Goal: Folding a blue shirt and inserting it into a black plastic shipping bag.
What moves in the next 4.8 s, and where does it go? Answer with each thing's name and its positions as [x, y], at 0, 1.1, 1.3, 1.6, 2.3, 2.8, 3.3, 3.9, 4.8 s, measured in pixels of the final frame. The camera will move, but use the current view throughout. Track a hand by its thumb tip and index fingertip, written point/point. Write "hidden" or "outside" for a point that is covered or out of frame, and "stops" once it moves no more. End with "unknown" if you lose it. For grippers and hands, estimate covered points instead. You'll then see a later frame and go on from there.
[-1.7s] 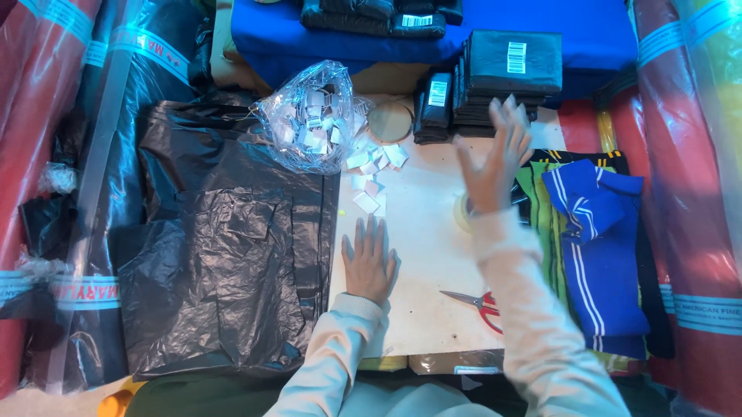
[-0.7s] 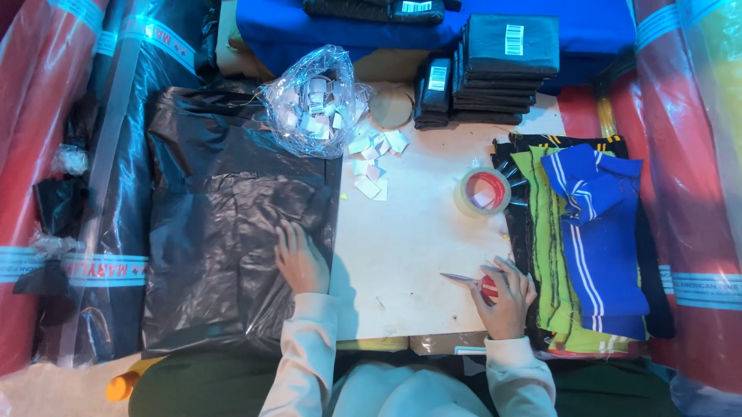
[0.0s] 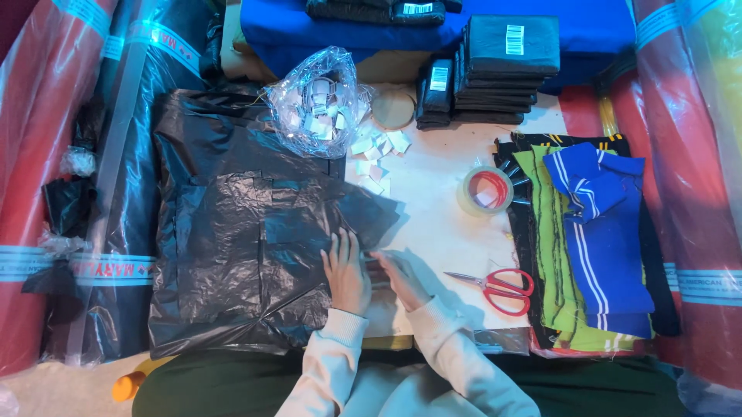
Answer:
black plastic wrapping sheet: [330, 237] [323, 227] [322, 227] [321, 223] [321, 228] [331, 223] [369, 205] [372, 214] [389, 215]
left hand: [359, 260]/[353, 236] [281, 277]/[277, 277] [277, 264]/[277, 266] [272, 264]/[274, 266] [265, 295]/[267, 293] [258, 308]/[260, 299] [344, 279]/[341, 265] [366, 270]/[361, 260] [359, 296]/[355, 293]
right hand: [375, 252]/[366, 249] [367, 175]/[371, 178] [370, 174]/[370, 175] [342, 209]/[345, 202] [275, 289]/[276, 285] [288, 290]/[292, 286] [364, 264]/[358, 255] [389, 248]/[378, 245] [352, 265]/[347, 235]

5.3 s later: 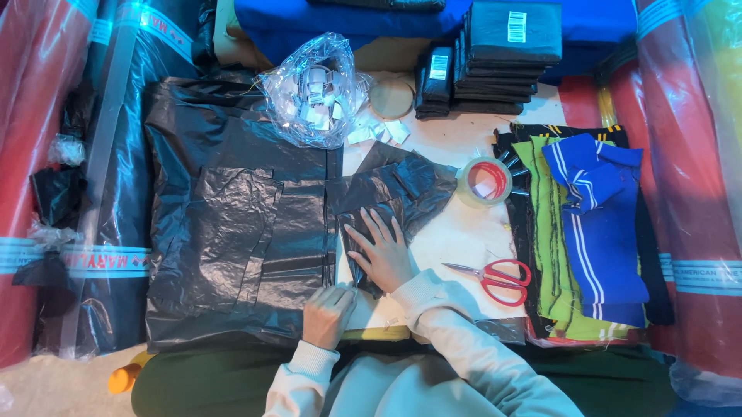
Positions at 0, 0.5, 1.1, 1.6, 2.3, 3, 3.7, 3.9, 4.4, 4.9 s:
black plastic wrapping sheet: [388, 208] [389, 208] [389, 207] [386, 208] [394, 212] [394, 212] [394, 212] [394, 212] [402, 218] [394, 220]
small black plastic scrap: [413, 176] [413, 176] [413, 176] [413, 176] [413, 176] [416, 175] [318, 184] [281, 162] [275, 186] [275, 186]
left hand: [355, 298]/[354, 293] [358, 300]/[357, 298] [359, 303]/[356, 305] [354, 294]/[360, 291] [406, 276]/[408, 264] [387, 207]/[387, 191] [318, 179]/[318, 165] [264, 189]/[240, 157] [365, 254]/[350, 246] [368, 246]/[350, 231]
right hand: [348, 254]/[344, 225] [347, 253]/[344, 224] [347, 253]/[345, 225] [372, 249]/[365, 240] [435, 285]/[434, 283] [438, 296]/[447, 279] [441, 268]/[440, 261] [419, 272]/[414, 260] [423, 276]/[424, 269] [419, 262]/[423, 238]

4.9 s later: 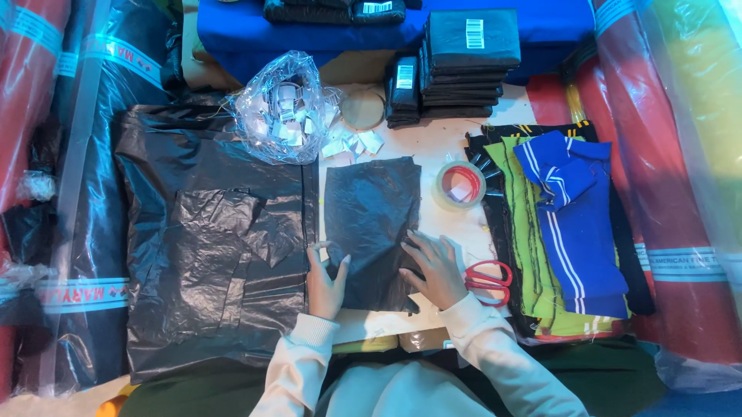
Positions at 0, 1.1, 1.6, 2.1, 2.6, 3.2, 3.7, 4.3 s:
left hand: [346, 257]/[328, 244] [409, 232]/[413, 208] [400, 229]/[392, 224] [388, 223]/[389, 231] [388, 225]/[389, 232] [388, 225]/[387, 233] [387, 224]/[387, 232] [376, 221]/[376, 228]
right hand: [400, 269]/[402, 245] [416, 223]/[421, 210] [410, 226]/[419, 217] [401, 232]/[407, 220] [399, 231]/[404, 221] [405, 227]/[412, 216] [405, 226]/[416, 214] [423, 221]/[425, 214]

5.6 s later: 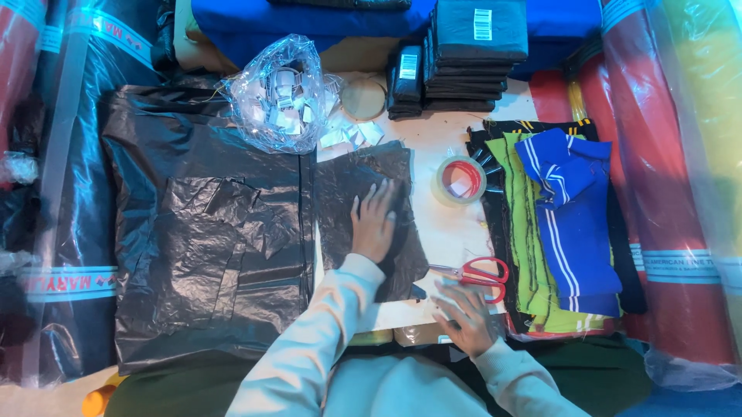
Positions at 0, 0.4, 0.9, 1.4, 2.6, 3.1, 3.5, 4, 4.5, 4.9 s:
black plastic wrapping sheet: [368, 220] [366, 204] stops
blue fabric piece with white stripes: hidden hidden [563, 183] [576, 189] [397, 253] [402, 259] [412, 253] stops
left hand: [390, 214]/[390, 183] [380, 247]/[364, 211] [380, 246]/[366, 213] [379, 246]/[364, 210] [374, 252]/[395, 250] [349, 252]/[346, 227] [336, 244]/[321, 239] [392, 258]/[381, 251] [386, 266]/[384, 257] [319, 241]/[314, 223]
right hand: [433, 313]/[432, 296] [397, 269]/[396, 241] [527, 205]/[579, 187] [587, 194]/[594, 210] [442, 299]/[442, 251] [450, 246]/[462, 224] [483, 237]/[502, 219] [493, 245]/[511, 231] [495, 244]/[507, 232] [499, 242]/[509, 232]

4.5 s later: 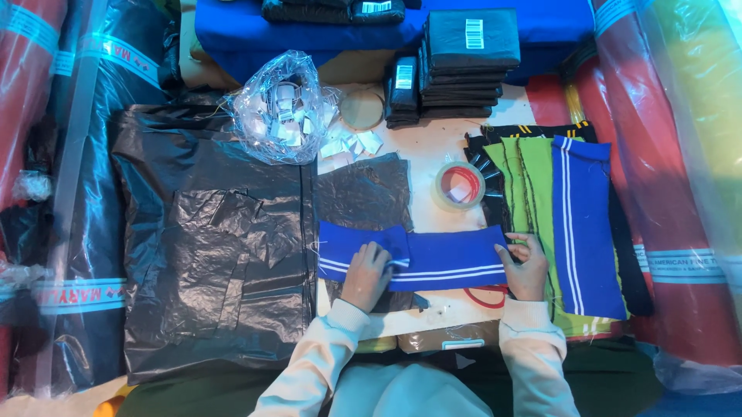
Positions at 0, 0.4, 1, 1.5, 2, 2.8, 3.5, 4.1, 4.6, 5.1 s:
red-handled scissors: [481, 292] [481, 292] [481, 292] [481, 292] [480, 289] [408, 280] [349, 256] [367, 241] stops
left hand: [390, 272]/[387, 263] [322, 248]/[317, 231] [294, 253]/[291, 252] [312, 263]/[312, 258] [316, 256]/[316, 253] [312, 257]/[313, 252] [316, 259]/[317, 251] [326, 287]/[320, 274] [327, 274]/[326, 268] [321, 279]/[322, 270]
right hand: [497, 247]/[509, 235] [501, 245]/[510, 235] [503, 242]/[510, 234] [496, 288]/[499, 273] [486, 301]/[489, 279] [413, 297]/[421, 259] [360, 263]/[363, 242] [376, 254]/[377, 239] stops

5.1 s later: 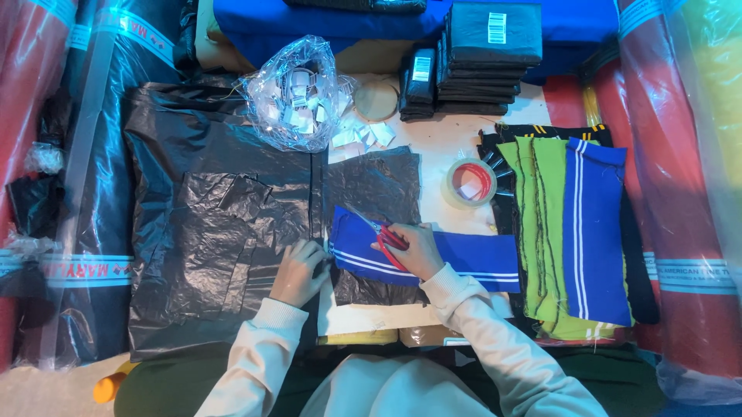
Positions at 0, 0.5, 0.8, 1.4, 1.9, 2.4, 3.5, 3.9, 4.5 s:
red-handled scissors: [383, 234] [382, 235] [378, 247] [356, 249] [357, 254] [366, 270] [380, 253] [383, 245] [384, 239]
left hand: [325, 270]/[326, 261] [310, 250]/[311, 249] [310, 244]/[308, 242] [312, 246]/[314, 243] [310, 243]/[311, 242] [323, 225]/[326, 222] [259, 230]/[257, 226] [285, 292]/[275, 291] [353, 277]/[352, 272]
right hand: [378, 248]/[384, 234] [380, 250]/[384, 234] [379, 263]/[382, 245] [365, 262]/[367, 240] [367, 266]/[367, 248] [375, 283]/[374, 260] [384, 270]/[388, 245] [386, 262]/[391, 239] [389, 254]/[392, 235]

